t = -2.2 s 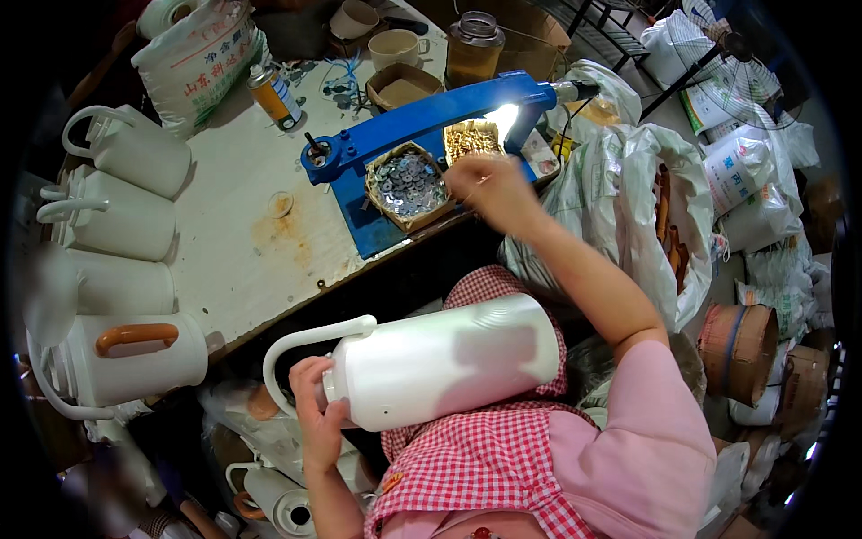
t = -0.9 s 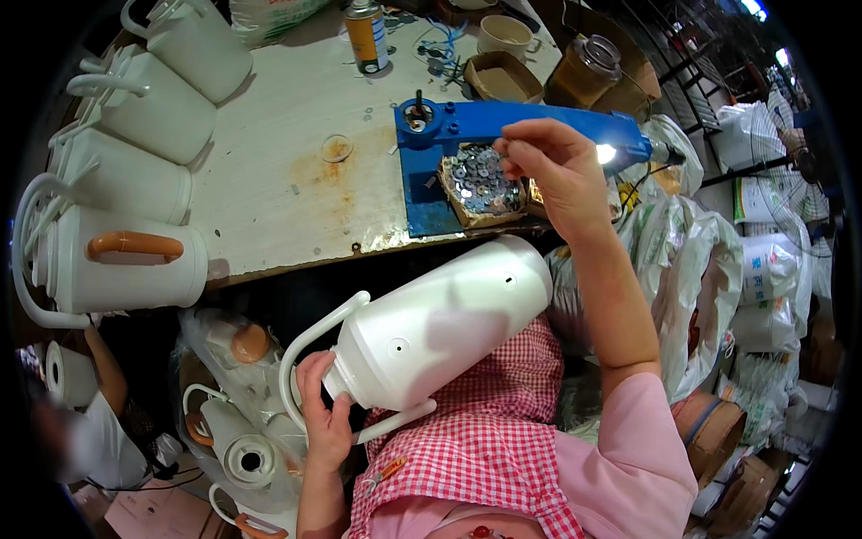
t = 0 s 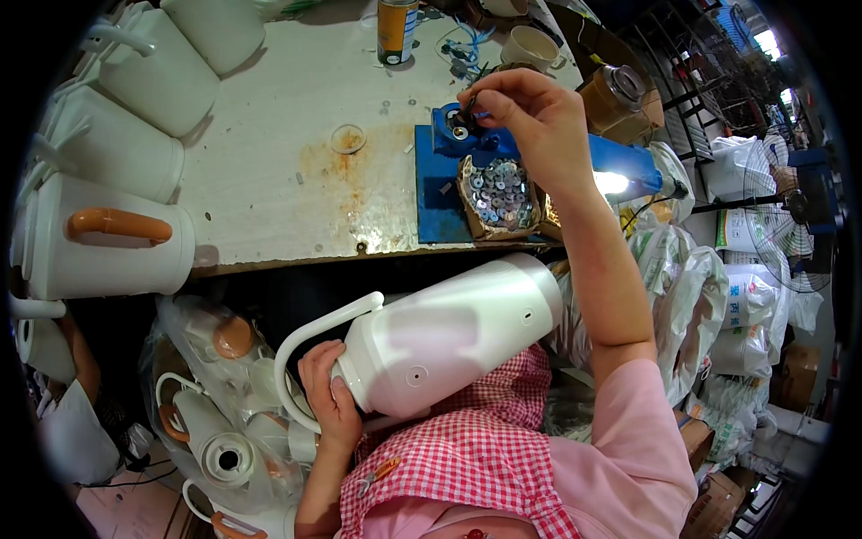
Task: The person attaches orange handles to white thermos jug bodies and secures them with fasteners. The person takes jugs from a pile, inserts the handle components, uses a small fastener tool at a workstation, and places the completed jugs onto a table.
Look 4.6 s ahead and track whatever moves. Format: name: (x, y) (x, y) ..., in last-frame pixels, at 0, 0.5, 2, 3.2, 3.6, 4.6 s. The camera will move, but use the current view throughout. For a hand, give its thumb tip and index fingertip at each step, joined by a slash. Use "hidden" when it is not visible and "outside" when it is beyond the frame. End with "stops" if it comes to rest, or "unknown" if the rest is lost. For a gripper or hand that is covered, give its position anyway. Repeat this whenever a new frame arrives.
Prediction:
white thermos jug body: (447, 337) (448, 337) (410, 343) (333, 330) (304, 216) (505, 139)
left hand: (341, 379)/(342, 349) (341, 378)/(341, 349) (342, 324)/(328, 294) (166, 386)/(174, 371) (143, 284)/(156, 269) (348, 98)/(365, 97)
right hand: (481, 93)/(472, 89) (473, 98)/(466, 88) (498, 97)/(502, 91) (498, 268)/(473, 268) (416, 173)/(406, 143) (631, 166)/(621, 146)

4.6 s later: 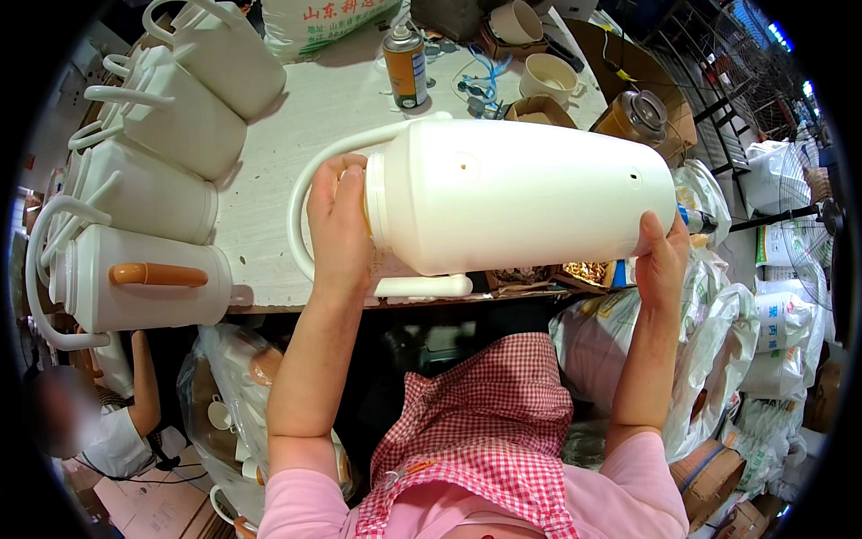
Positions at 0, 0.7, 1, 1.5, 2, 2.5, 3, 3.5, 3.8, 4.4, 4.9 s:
white thermos jug body: (512, 195) (542, 194) (525, 187) (521, 182) (551, 203) (516, 222) (513, 225) (515, 227) (509, 219) (497, 221) (545, 212)
orange jug handle: hidden hidden (710, 334) (734, 352) (744, 347) (594, 201) (588, 191) (570, 165) (533, 139) (504, 133) (589, 131)
left hand: (353, 165)/(371, 160) (447, 166)/(441, 123) (432, 158)/(420, 117) (428, 154)/(418, 116) (469, 182)/(455, 127) (501, 193)/(469, 136) (513, 187)/(479, 132) (510, 185)/(476, 128) (512, 191)/(478, 133) (506, 185)/(476, 132) (518, 196)/(487, 140)
right hand: (650, 212)/(642, 186) (673, 306)/(705, 285) (709, 335)/(712, 337) (728, 345)/(738, 340) (741, 314)/(741, 300) (492, 138)/(508, 142) (513, 111)/(527, 134) (485, 135)/(516, 128) (489, 152)/(518, 135) (486, 143)/(516, 125) (670, 149)/(686, 129)

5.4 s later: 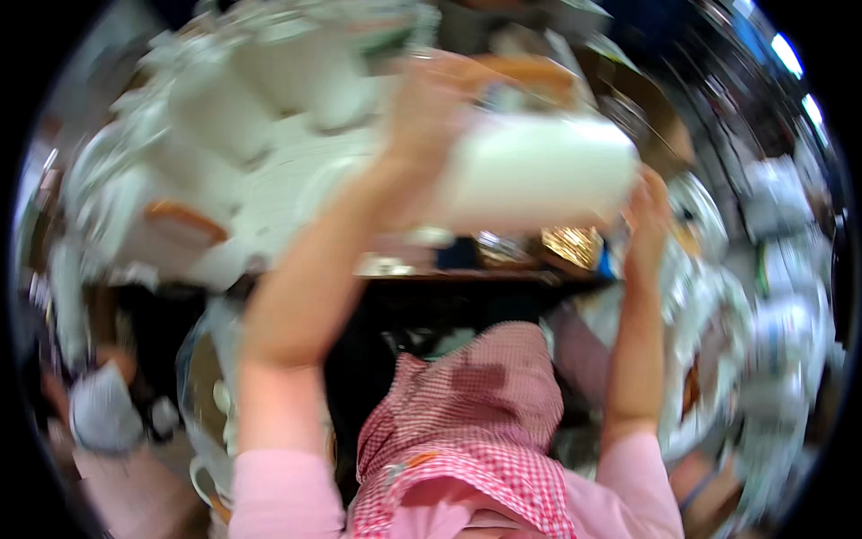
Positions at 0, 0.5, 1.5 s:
white thermos jug body: (519, 172) (343, 283) (357, 291)
orange jug handle: (512, 73) (233, 245) (282, 278)
small brass rivet: hidden (574, 227) (469, 147)
left hand: (460, 97)/(464, 79) (210, 291)/(208, 281) (254, 323)/(235, 306)
right hand: (639, 188)/(641, 174) (574, 230)/(575, 229) (478, 140)/(471, 135)

